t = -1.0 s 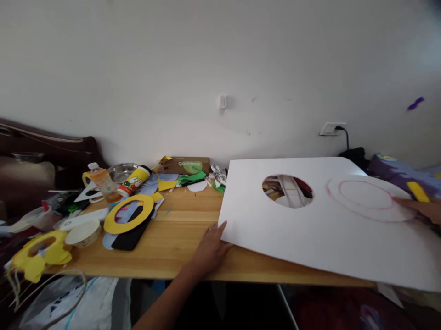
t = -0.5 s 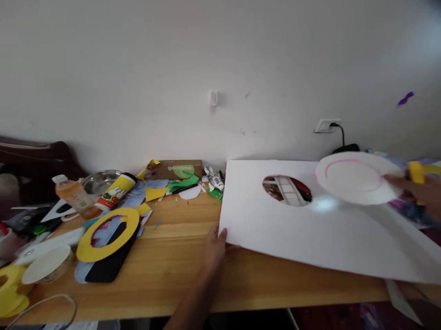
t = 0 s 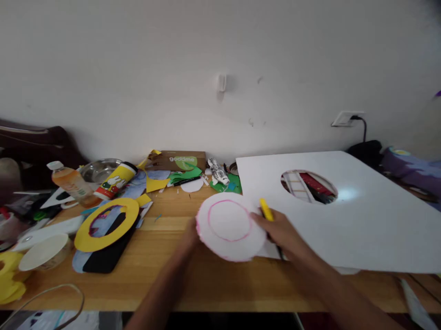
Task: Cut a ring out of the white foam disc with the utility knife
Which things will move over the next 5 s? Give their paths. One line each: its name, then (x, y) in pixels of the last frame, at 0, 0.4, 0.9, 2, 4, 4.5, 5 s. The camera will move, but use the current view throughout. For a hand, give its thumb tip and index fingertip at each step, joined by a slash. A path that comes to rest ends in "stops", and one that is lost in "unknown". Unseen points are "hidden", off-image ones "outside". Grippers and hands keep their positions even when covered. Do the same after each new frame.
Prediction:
white foam disc with pink circle: (230, 225) (192, 216) (200, 229) (193, 228) (195, 227) stops
yellow utility knife: (269, 220) (244, 212) (228, 207) (227, 219) hidden (230, 224) (230, 229)
left hand: (213, 216)/(215, 214) (186, 203)/(186, 197) (197, 194)/(202, 190) (203, 212)/(209, 211) stops
right hand: (250, 212)/(256, 217) (234, 198)/(228, 201) (220, 203)/(222, 202) (214, 220)/(208, 214) unknown

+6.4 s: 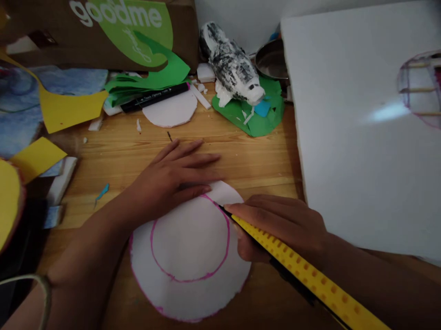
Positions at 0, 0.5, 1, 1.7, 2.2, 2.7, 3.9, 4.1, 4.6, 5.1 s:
white foam disc with pink circle: (191, 247) (191, 256) (191, 257) (191, 257) (191, 256) (190, 256) (188, 256) (189, 256) (186, 259) (187, 260)
yellow utility knife: (303, 273) (308, 277) (304, 277) (307, 281) (306, 285) (300, 287) (304, 276) (304, 280) (303, 281) (309, 281)
left hand: (209, 188)/(223, 177) (211, 190)/(212, 186) (219, 194)/(214, 185) (218, 193)/(214, 186) (218, 193)/(213, 186) (216, 193)/(212, 186) (216, 187)/(207, 183) (215, 186)/(206, 184) (210, 177)/(199, 181) (219, 185)/(208, 182)
right hand: (240, 234)/(229, 214) (236, 239)/(223, 219) (241, 242)/(229, 223) (242, 247)/(232, 230) (245, 238)/(243, 243) (243, 239)/(236, 235) (239, 233)/(227, 224) (244, 233)/(234, 233) (236, 240)/(217, 224) (236, 236)/(221, 224)

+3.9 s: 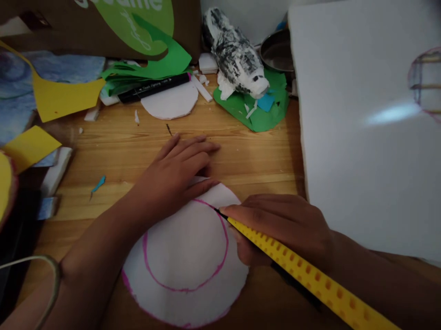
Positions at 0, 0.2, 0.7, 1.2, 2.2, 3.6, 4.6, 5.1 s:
white foam disc with pink circle: (185, 251) (186, 251) (183, 254) (185, 255) (195, 257) (194, 255) (185, 255) (186, 254)
yellow utility knife: (307, 274) (307, 278) (306, 279) (312, 279) (316, 253) hidden (315, 281) (318, 286)
left hand: (216, 181)/(206, 178) (215, 181)/(206, 178) (210, 172)/(198, 176) (219, 180)/(208, 177) (220, 178)/(212, 178) (213, 173)/(207, 174) (219, 181)/(203, 178) (219, 181)/(204, 177)
right hand: (239, 229)/(227, 220) (244, 229)/(234, 228) (236, 235)/(217, 219) (235, 231)/(221, 219) (234, 218)/(219, 213) unknown

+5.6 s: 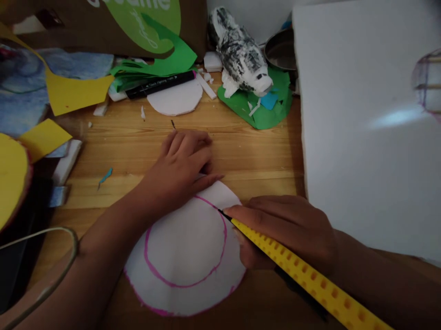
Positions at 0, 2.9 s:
yellow utility knife: (309, 277) (299, 273)
left hand: (220, 175)/(206, 172) (224, 181)/(231, 151)
right hand: (241, 231)/(231, 223) (232, 222)/(214, 217)

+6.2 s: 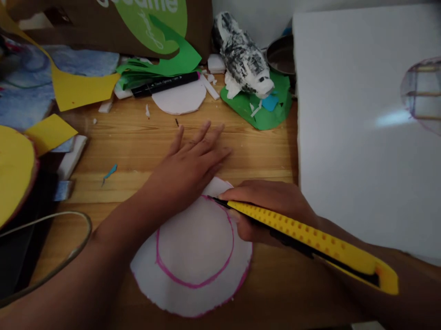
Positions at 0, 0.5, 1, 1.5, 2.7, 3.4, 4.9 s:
yellow utility knife: (307, 238) (298, 258) (300, 263) (316, 260) (320, 268) (315, 263) (312, 279)
left hand: (221, 166)/(231, 153) (229, 178)/(237, 154) (228, 178)/(237, 154) (227, 176)/(236, 155) (229, 181)/(238, 155) (213, 170)/(234, 152) (228, 175)/(236, 150)
right hand: (236, 207)/(219, 201) (231, 215)/(217, 205) (236, 220)/(223, 213) (235, 218)/(222, 213) (235, 220)/(225, 211) (231, 220)/(220, 211) (238, 225)/(230, 225)

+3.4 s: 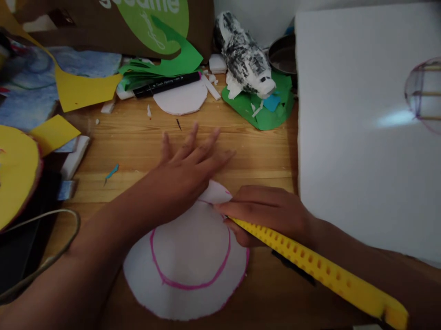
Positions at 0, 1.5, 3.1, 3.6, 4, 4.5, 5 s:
white foam disc with pink circle: (188, 249) (196, 249) (198, 255) stops
yellow utility knife: (314, 265) (310, 281) (321, 245) (325, 235) (321, 239) (326, 249) (328, 264)
left hand: (213, 170)/(234, 152) (228, 176)/(236, 150) (227, 176)/(239, 158) unknown
right hand: (230, 221)/(219, 212) (238, 226)/(229, 226) (237, 219)/(224, 210) (237, 218)/(226, 209) (235, 218)/(223, 210) (237, 218)/(225, 213) (239, 221)/(229, 214)

